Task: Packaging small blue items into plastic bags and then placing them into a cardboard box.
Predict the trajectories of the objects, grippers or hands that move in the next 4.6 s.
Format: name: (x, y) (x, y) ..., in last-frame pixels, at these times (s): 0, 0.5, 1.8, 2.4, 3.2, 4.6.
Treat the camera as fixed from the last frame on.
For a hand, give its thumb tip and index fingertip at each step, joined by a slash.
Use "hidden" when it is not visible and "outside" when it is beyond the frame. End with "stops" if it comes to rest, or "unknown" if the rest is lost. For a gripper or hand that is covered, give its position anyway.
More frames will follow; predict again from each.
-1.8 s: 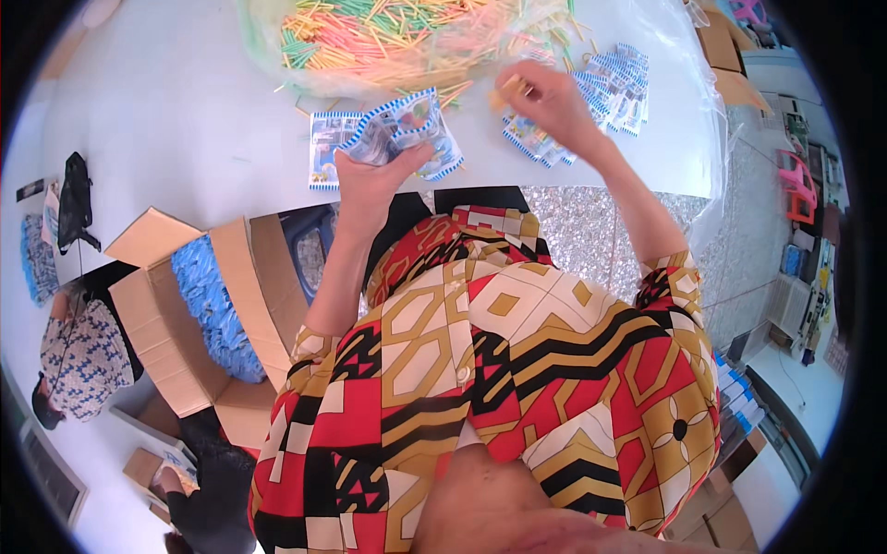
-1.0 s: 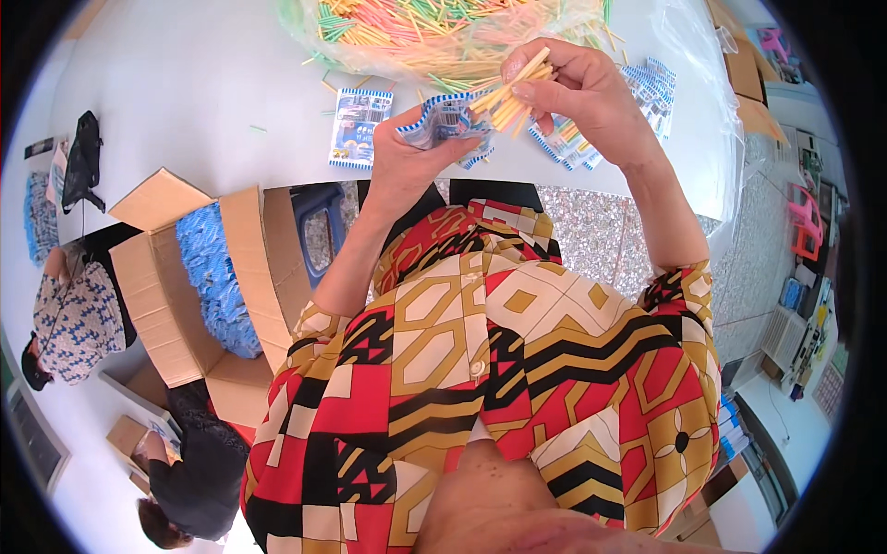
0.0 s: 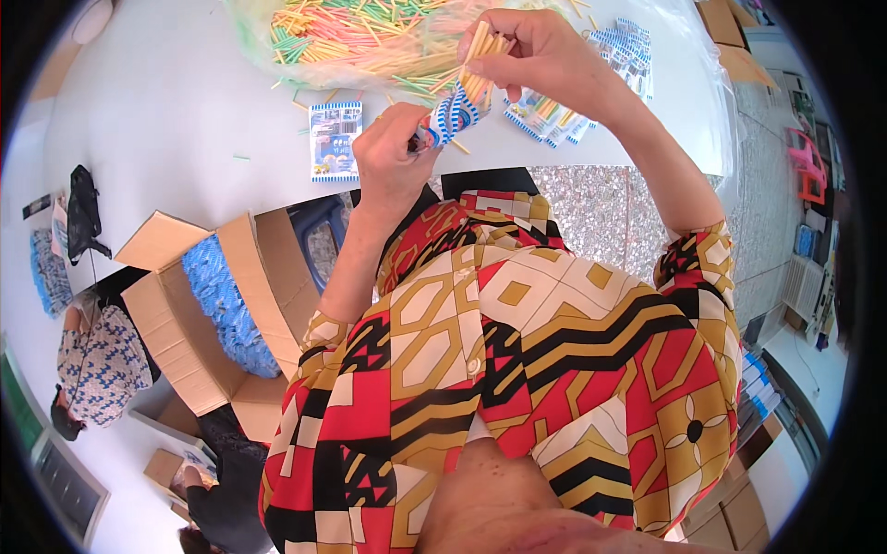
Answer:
blue-striped plastic packet: (456, 111) (455, 111) (540, 119) (537, 120) stops
blue-striped plastic packet: hidden hidden (415, 109) (444, 116) (437, 111) (439, 129)
blue-striped plastic packet: (427, 134) (420, 125) (385, 110) (411, 117) (389, 122) (396, 124)
bunch of yellow sticks: (482, 64) (484, 84) hidden hidden hidden hidden
left hand: (436, 132)/(428, 119) (464, 129)/(459, 109) (428, 107)/(431, 98) (456, 122)/(451, 105) (434, 131)/(427, 119) (436, 136)/(430, 122)
right hand: (480, 61)/(485, 70) (480, 91)/(468, 78) (566, 106)/(569, 97) (462, 108)/(462, 95) (460, 103)/(444, 68) (458, 124)/(444, 106)

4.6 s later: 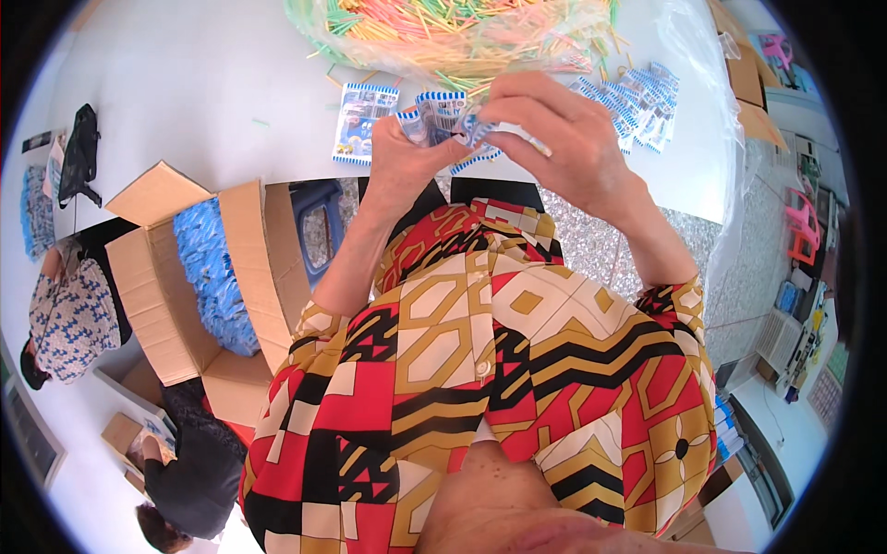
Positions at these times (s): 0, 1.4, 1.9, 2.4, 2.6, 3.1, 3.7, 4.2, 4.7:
blue-striped plastic packet: (475, 132) (456, 117) (456, 118) (446, 111) (444, 108) (472, 112) (484, 116) (483, 117) (482, 123)
blue-striped plastic packet: (430, 119) (409, 117) (407, 118) (395, 113) (393, 112) (424, 110) (440, 114) stops
bunch of pink sticks: hidden outside outside (559, 6) (526, 66) (539, 58) (534, 63) (548, 69) (513, 95)
left hand: (467, 139)/(464, 123) (456, 134)/(443, 101) (459, 135)/(444, 101) (446, 131)/(433, 97) (443, 127)/(430, 95) (465, 128)/(459, 108) (473, 130)/(472, 113) (468, 134)/(466, 121) (474, 136)/(476, 118)
right hand: (498, 131)/(492, 111) outside outside (543, 14)/(544, 23) (511, 75)/(520, 82) (528, 62)/(518, 58) (514, 84)/(506, 73) (527, 82)/(523, 74) (504, 109)/(494, 94)

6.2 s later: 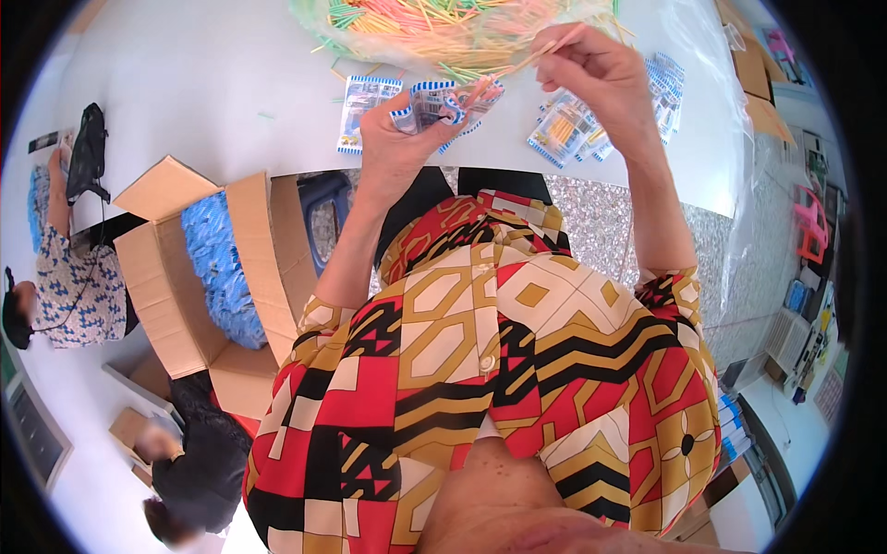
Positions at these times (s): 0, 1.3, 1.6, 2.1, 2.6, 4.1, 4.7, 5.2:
blue-striped plastic packet: (473, 105) (489, 109) (538, 102) (543, 135) stops
blue-striped plastic packet: hidden hidden hidden (449, 110) (477, 115) (437, 112) (437, 94) (444, 96)
blue-striped plastic packet: (423, 108) (437, 110) (417, 106) (427, 84) (430, 108) (401, 113) (390, 108) (394, 105)
bunch of pink sticks: (474, 97) (482, 104) (529, 112) (549, 125) stops
left hand: (454, 121)/(453, 104) (477, 130)/(476, 108) (435, 98)/(446, 91) (464, 105)/(466, 94) (479, 121)/(478, 107) (454, 118)/(443, 99) (437, 117)/(418, 87) (444, 115)/(424, 90)
right hand: (539, 72)/(532, 59) (532, 104)/(519, 88) (565, 99)/(567, 92) (587, 112)/(602, 95) (498, 101)/(501, 85) (469, 104)/(462, 88) outside outside

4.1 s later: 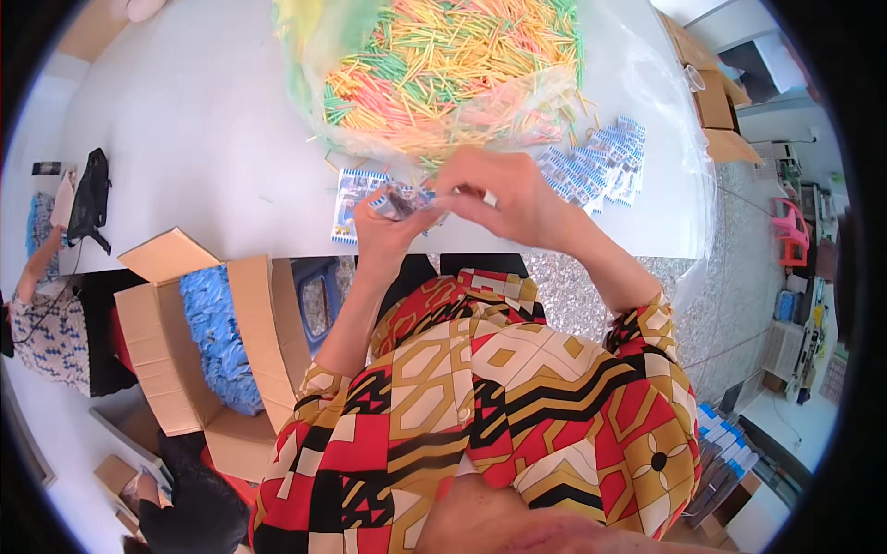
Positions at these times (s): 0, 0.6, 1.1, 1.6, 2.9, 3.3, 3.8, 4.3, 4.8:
blue-striped plastic packet: (420, 204) (419, 186) (424, 187) (427, 188) (442, 198) (445, 208) (451, 209) stops
blue-striped plastic packet: (389, 204) (379, 199) (383, 197) (385, 198) (397, 203) (402, 204) (410, 207) (410, 206) (421, 206)
bunch of yellow sticks: hidden hidden hidden (543, 29) (520, 147) (489, 181) (503, 182) (504, 177) (493, 189)
left hand: (434, 207)/(424, 191) (419, 207)/(403, 180) (425, 204)/(408, 182) (425, 206)/(413, 180) (435, 214)/(428, 198) (447, 219)/(437, 189) (449, 222)/(443, 201) stops
right hand: (446, 197)/(440, 184) (574, 48)/(568, 31) (554, 41)/(547, 24) (547, 30)/(542, 19) (521, 146)/(516, 133) (490, 184)/(490, 173) (502, 189)/(500, 173) (503, 178)/(500, 166) (487, 199)/(478, 188)

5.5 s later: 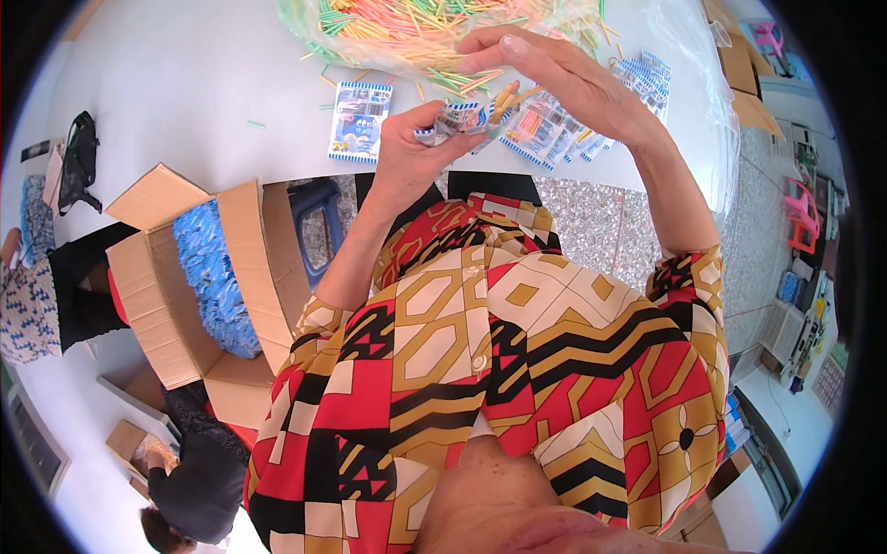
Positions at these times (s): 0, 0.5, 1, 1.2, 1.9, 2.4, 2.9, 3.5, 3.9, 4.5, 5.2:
blue-striped plastic packet: (481, 122) (485, 119) (485, 101) (499, 114) (533, 136) (555, 109) (573, 116) (613, 132) stops
blue-striped plastic packet: (442, 125) (445, 124) (428, 114) (413, 119) (505, 137) (525, 98) (503, 109) (494, 108) (492, 107) (487, 115) (484, 126)
bunch of yellow sticks: (503, 104) (506, 108) (486, 92) (498, 112) (528, 139) (549, 109) (568, 115) (608, 131) stops
left hand: (476, 138)/(471, 125) (477, 137)/(471, 126) (471, 127)/(470, 104) (452, 128)/(451, 116) (514, 146)/(512, 125) (534, 113)/(529, 101) (513, 107)/(518, 118) (495, 122)/(489, 118) (495, 124)/(482, 121) (482, 129)/(477, 126) (489, 127)/(481, 126)
right hand: (510, 49)/(475, 67) (488, 57)/(449, 72) (508, 101)/(486, 82) (526, 122)/(520, 99) (546, 134)/(555, 127) (575, 108)/(590, 96) (540, 106)/(541, 77) (527, 98)/(524, 69) (516, 110)/(511, 79) (516, 120)/(506, 102) (503, 117)/(492, 104)

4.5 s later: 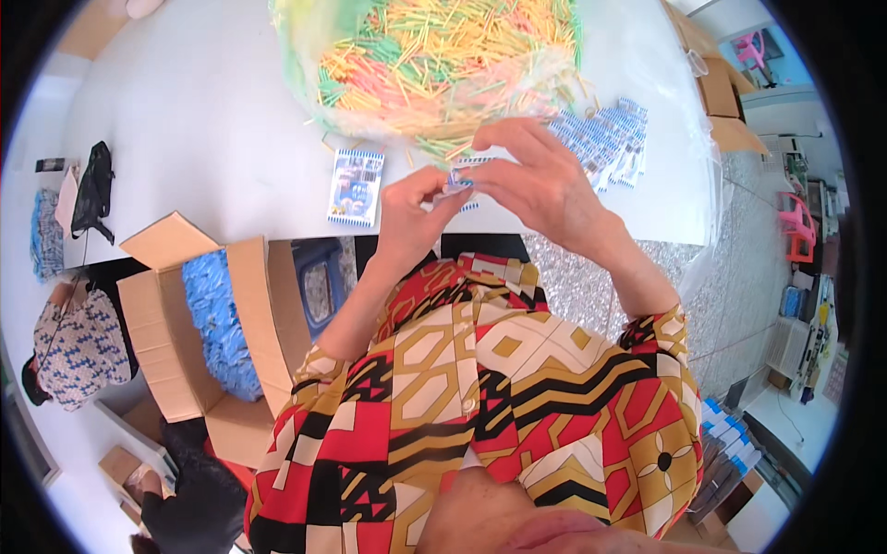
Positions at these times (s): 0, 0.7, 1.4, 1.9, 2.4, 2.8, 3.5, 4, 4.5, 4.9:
blue-striped plastic packet: (464, 183) (461, 194) (431, 179) (439, 183) (439, 183) (430, 183) (417, 187) (447, 192) stops
bunch of yellow sticks: hidden hidden hidden hidden outside (597, 18) (483, 168) (483, 148) (469, 178) (467, 183)
left hand: (461, 194)/(456, 192) (467, 193)/(459, 192) (438, 185)/(433, 161) (444, 190)/(444, 173) (444, 191)/(446, 172) (437, 192)/(436, 175) (425, 193)/(424, 179) (448, 198)/(436, 202) (455, 192)/(444, 197) (448, 195)/(443, 190)
right hand: (489, 187)/(478, 172) (476, 186)/(465, 175) (574, 18)/(578, 1) (560, 7)/outside (557, 3)/(560, 3) (586, 24)/(581, 23) (500, 169)/(498, 159) (512, 154)/(511, 142) (499, 193)/(491, 190) (496, 186)/(492, 176)

